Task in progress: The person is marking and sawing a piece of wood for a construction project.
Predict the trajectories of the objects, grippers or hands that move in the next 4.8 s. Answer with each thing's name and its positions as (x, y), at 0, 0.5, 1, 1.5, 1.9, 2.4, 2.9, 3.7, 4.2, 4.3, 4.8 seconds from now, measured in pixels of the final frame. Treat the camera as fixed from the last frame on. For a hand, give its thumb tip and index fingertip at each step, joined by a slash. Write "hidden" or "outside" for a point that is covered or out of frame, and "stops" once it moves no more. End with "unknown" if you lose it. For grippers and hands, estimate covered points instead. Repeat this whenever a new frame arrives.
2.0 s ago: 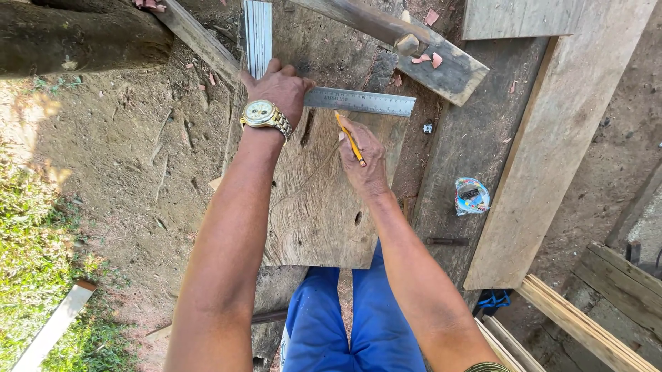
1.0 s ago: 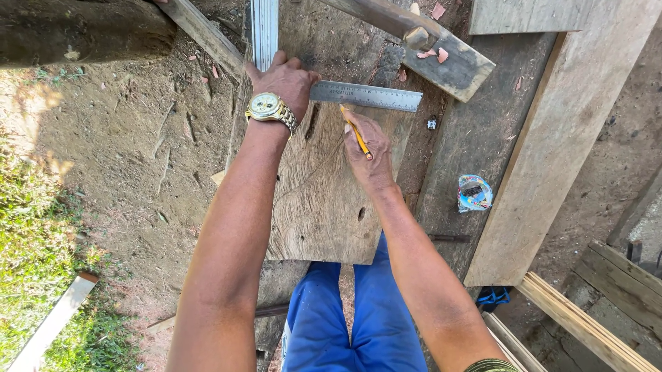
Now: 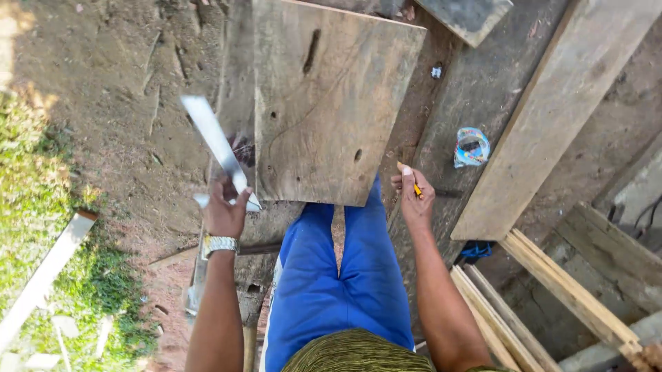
steel try square: (230, 163) (246, 198) (255, 200) stops
yellow pencil: (413, 183) (406, 191) (385, 201) (407, 210) (391, 214) (391, 251) (369, 289) (430, 219) (489, 79) (488, 64) (478, 55)
short dark-stained wooden block: (468, 12) (468, 12) (468, 12) (468, 12) (468, 12) (468, 12) (468, 12) (468, 12) (468, 12) (468, 12) outside
left hand: (250, 187)/(228, 178) (260, 218)/(242, 213) (291, 254)/(284, 250) (342, 263)/(340, 258) (340, 277)/(338, 272) (329, 298)/(326, 289) (299, 299)/(299, 291) (340, 224)/(324, 196) (350, 144)/(341, 87) (348, 144)/(337, 88) (344, 141)/(331, 86)
right hand: (408, 169)/(399, 165) (394, 178)/(389, 186) (368, 201)/(378, 200) (394, 217)/(407, 216) (381, 221)/(389, 219) (382, 254)/(386, 249) (362, 294)/(368, 288) (425, 219)/(424, 219) (479, 74)/(483, 78) (477, 60)/(484, 61) (466, 38)/(467, 39)

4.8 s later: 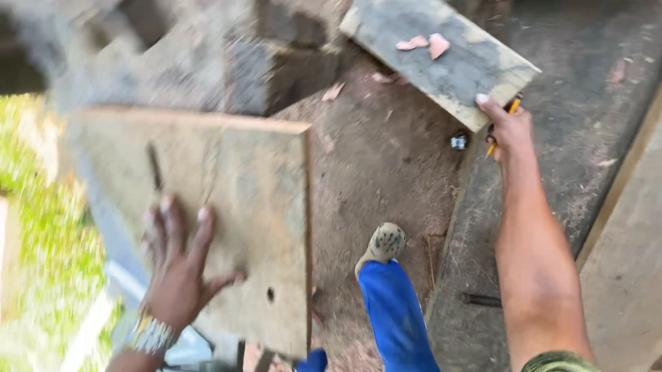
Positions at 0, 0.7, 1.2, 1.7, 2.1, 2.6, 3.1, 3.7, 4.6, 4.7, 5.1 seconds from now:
yellow pencil: (504, 126) outside hidden outside outside (211, 365) (214, 362) outside outside stops
short dark-stained wooden block: (439, 54) outside outside (147, 256) (137, 266) (129, 250) (129, 248) (134, 254) (147, 275) (144, 278) (137, 276)
left hand: (244, 282)/(208, 210) outside outside (82, 254)/(116, 231) (83, 245)/(110, 219) (72, 236)/(103, 218) (72, 234)/(98, 212) (72, 235)/(98, 206) (72, 239)/(105, 217) (67, 242)/(95, 214) (59, 244)/(93, 213)
right hand: (477, 104)/(484, 105) outside outside outside/(235, 356) outside/(218, 351) outside/(215, 342) outside/(216, 340) outside/(216, 350) outside/(253, 370) outside outside

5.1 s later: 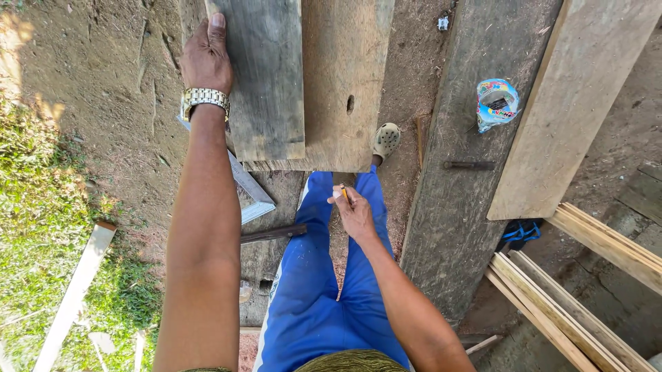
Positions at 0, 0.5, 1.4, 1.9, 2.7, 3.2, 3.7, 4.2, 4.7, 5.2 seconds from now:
yellow pencil: (344, 193) (344, 186) (312, 161) (314, 158) (311, 156) (316, 160) (375, 167) outside outside (315, 137)
short dark-stained wooden block: (264, 67) (262, 65) (253, 39) (252, 41) (254, 42) (250, 43) (252, 38) (248, 28) stops
left hand: (217, 15)/(211, 16) (219, 17)/(210, 19) (239, 93)/(219, 110) (239, 93)/(229, 95) (239, 93)/(225, 82) (242, 101)/(218, 76) (283, 129)/(268, 36) (269, 86)/(279, 30) (270, 85)/(280, 34) (276, 95)/(280, 35)
right hand: (337, 193)/(335, 188) (338, 186)/(334, 183) (302, 162)/(305, 150) (304, 159)/(304, 151) (303, 159)/(303, 152) (310, 159)/(310, 149) (378, 147)/(376, 148) (343, 5)/outside outside (326, 163)/(319, 139)

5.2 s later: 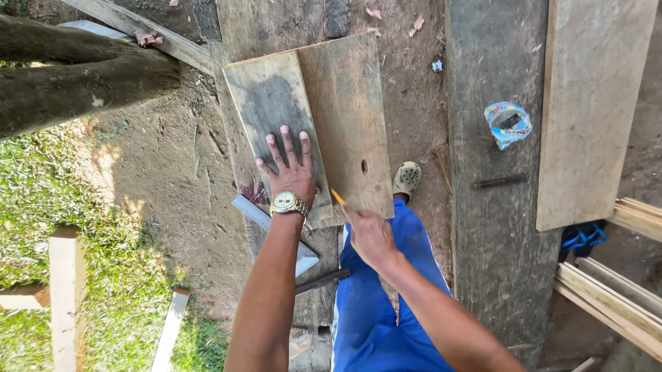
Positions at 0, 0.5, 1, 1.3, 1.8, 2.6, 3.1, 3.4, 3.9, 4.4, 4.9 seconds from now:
yellow pencil: (342, 203) (309, 66) (337, 158) (342, 205) (387, 267) (427, 279) (440, 276) (438, 275) (431, 276) stops
short dark-stained wooden block: (278, 134) (277, 133) (275, 134) (282, 135) (281, 148) (284, 175) (291, 184) stops
left hand: (306, 175)/(302, 133) (316, 187)/(302, 133) (306, 179)/(301, 133) (319, 189)/(304, 133) (323, 196)/(290, 147) (331, 214)/(272, 190) (339, 223)/(281, 201) (339, 221)/(283, 199) stops
right hand: (356, 221)/(346, 203) (321, 90)/(317, 65) (353, 183)/(347, 158) (356, 227)/(348, 211) (392, 274)/(388, 269) (432, 281)/(427, 276) (444, 277)/(438, 273) (444, 275)/(438, 271) (437, 277)/(431, 273) stops

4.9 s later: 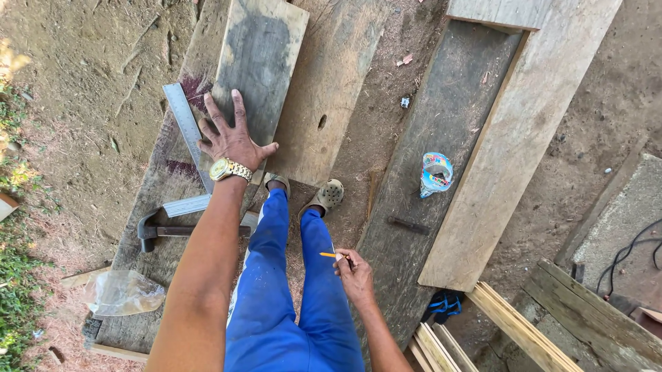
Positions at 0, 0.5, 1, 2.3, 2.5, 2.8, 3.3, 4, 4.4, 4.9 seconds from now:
yellow pencil: (334, 255) (331, 253) (330, 247) (319, 243) (318, 242) (316, 241) (314, 238) stops
short dark-stained wooden block: (255, 83) (254, 83) (254, 80) (256, 74) (257, 75) (257, 74) (257, 69) (253, 76) (253, 76) (254, 70)
right hand: (340, 257)/(335, 252) (335, 255)/(331, 250) (335, 249)/(331, 244) (325, 245)/(321, 240) (323, 244)/(319, 240) (322, 243)/(318, 238) (319, 240)/(316, 235) (315, 236)/(312, 231) stops

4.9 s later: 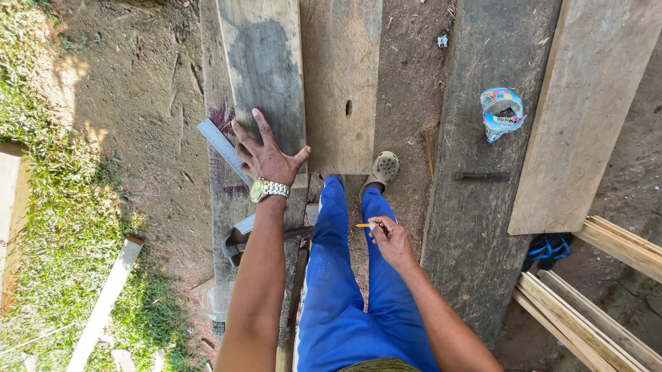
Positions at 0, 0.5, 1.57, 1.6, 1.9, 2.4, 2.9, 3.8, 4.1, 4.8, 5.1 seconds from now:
yellow pencil: (369, 225) (370, 223) (368, 223) (368, 223) (361, 215) (323, 139) (321, 150) (366, 252) (415, 253) (426, 276) (455, 295)
short dark-stained wooden block: (265, 88) (266, 88) (266, 90) (265, 91) (265, 89) (264, 86) (265, 82) (268, 86) (263, 92) (242, 184) (243, 304)
left hand: (309, 154)/(255, 108) (310, 153)/(256, 108) (309, 153)/(254, 108) (309, 154)/(254, 108) (298, 156)/(256, 94) (287, 138)/(295, 77) (283, 134)/(296, 79) (289, 140)/(297, 78) (303, 134)/(226, 97) (247, 209)/(222, 169) (221, 320)/(241, 297)
right hand: (375, 226)/(370, 221) (375, 226)/(371, 221) (374, 225)/(369, 220) (374, 225)/(369, 220) (366, 219)/(363, 213) (332, 156)/(331, 138) (330, 171)/(326, 158) (370, 263)/(365, 250) (425, 267)/(424, 251) (446, 286)/(438, 284) (470, 303)/(463, 292)

